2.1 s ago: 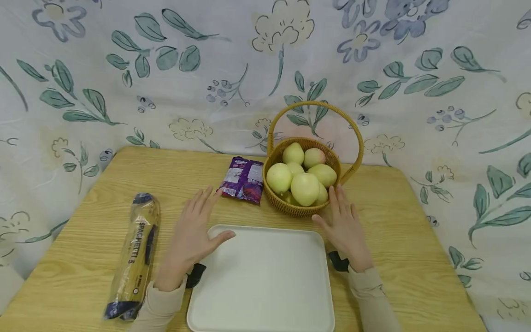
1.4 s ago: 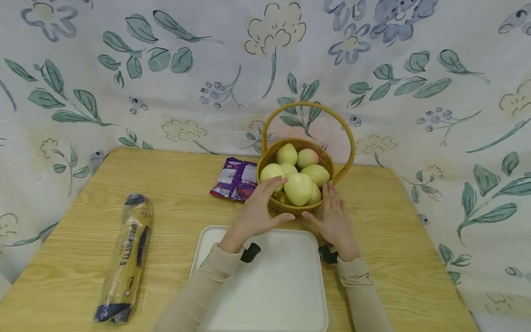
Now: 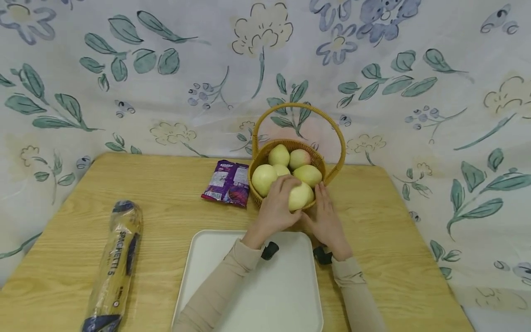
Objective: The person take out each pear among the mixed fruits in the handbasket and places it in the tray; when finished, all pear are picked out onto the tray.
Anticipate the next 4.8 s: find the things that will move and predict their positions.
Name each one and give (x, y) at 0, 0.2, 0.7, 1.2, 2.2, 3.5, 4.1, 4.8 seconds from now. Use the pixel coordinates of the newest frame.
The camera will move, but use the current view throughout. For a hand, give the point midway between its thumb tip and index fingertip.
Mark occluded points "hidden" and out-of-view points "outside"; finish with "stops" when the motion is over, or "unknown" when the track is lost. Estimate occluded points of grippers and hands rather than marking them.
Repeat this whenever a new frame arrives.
yellow-green pear: (296, 196) (298, 200) (295, 228) (300, 244) stops
left hand: (294, 198) (296, 206) (295, 229) (298, 239) (299, 246) (282, 196) (276, 186) (265, 176)

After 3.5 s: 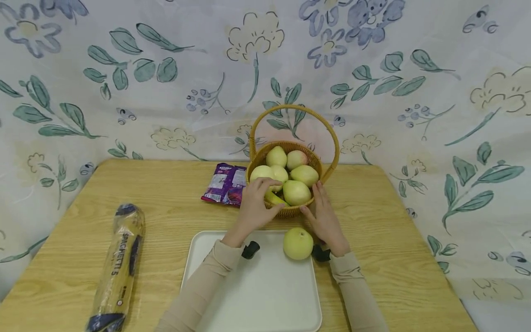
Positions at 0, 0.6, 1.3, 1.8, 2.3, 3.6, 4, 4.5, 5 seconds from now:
yellow-green pear: (262, 178) (262, 178) (262, 175) (261, 176) (265, 187) (273, 230) (273, 232) (271, 239) (271, 241)
left hand: (278, 195) (273, 185) (262, 177) (260, 176) (266, 183) (274, 227) (274, 229) (272, 234) (274, 229)

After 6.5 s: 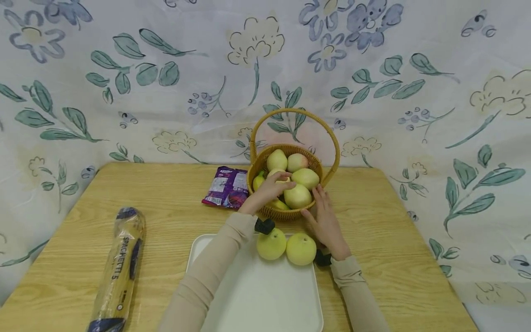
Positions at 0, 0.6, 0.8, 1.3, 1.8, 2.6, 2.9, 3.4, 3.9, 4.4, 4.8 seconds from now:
yellow-green pear: (298, 196) (298, 196) (298, 196) (299, 192) (286, 187) (239, 223) (237, 236) (241, 242) (238, 242) (241, 246) (241, 246)
left hand: (288, 178) (298, 180) (303, 185) (299, 190) (285, 181) (238, 220) (237, 233) (241, 238) (239, 241) (238, 211) (262, 175)

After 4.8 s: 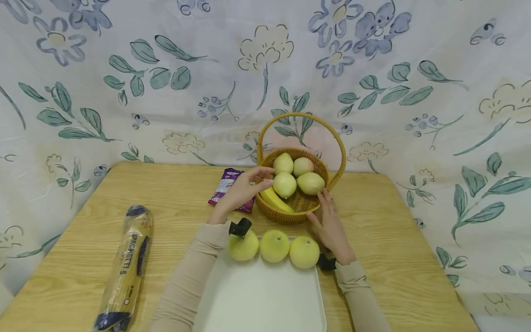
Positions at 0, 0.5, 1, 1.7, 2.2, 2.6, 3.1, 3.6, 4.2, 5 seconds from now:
yellow-green pear: (285, 184) (285, 184) (285, 184) (287, 185) (293, 190) (298, 182) (289, 184) (288, 192) (260, 205) (212, 226)
left hand: (268, 177) (290, 171) (292, 171) (294, 187) (295, 192) (299, 182) (291, 181) (289, 186) (258, 196) (208, 215)

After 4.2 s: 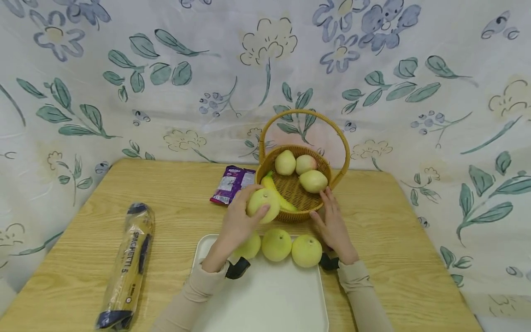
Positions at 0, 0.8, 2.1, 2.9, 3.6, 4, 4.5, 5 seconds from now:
yellow-green pear: (263, 206) (214, 226) (215, 252) (215, 259) stops
left hand: (261, 195) (209, 214) (212, 227) (205, 211) (278, 163) (300, 154) (305, 159) (310, 169)

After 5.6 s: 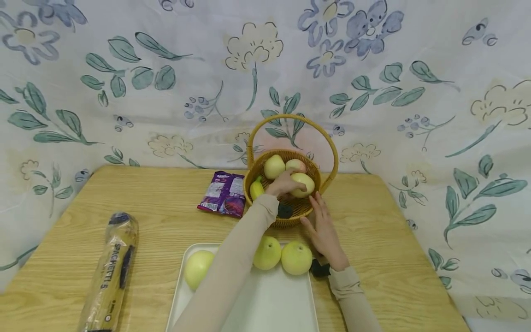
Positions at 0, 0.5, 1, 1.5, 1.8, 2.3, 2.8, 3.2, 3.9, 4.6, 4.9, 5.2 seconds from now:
yellow-green pear: (301, 184) (298, 172) (297, 191) (294, 234) (297, 258) (302, 284) (302, 296) (304, 301) (299, 301) stops
left hand: (299, 180) (296, 167) (295, 186) (294, 229) (298, 256) (304, 286) (304, 299) (304, 300) (310, 293) (291, 233) (287, 216) (285, 199)

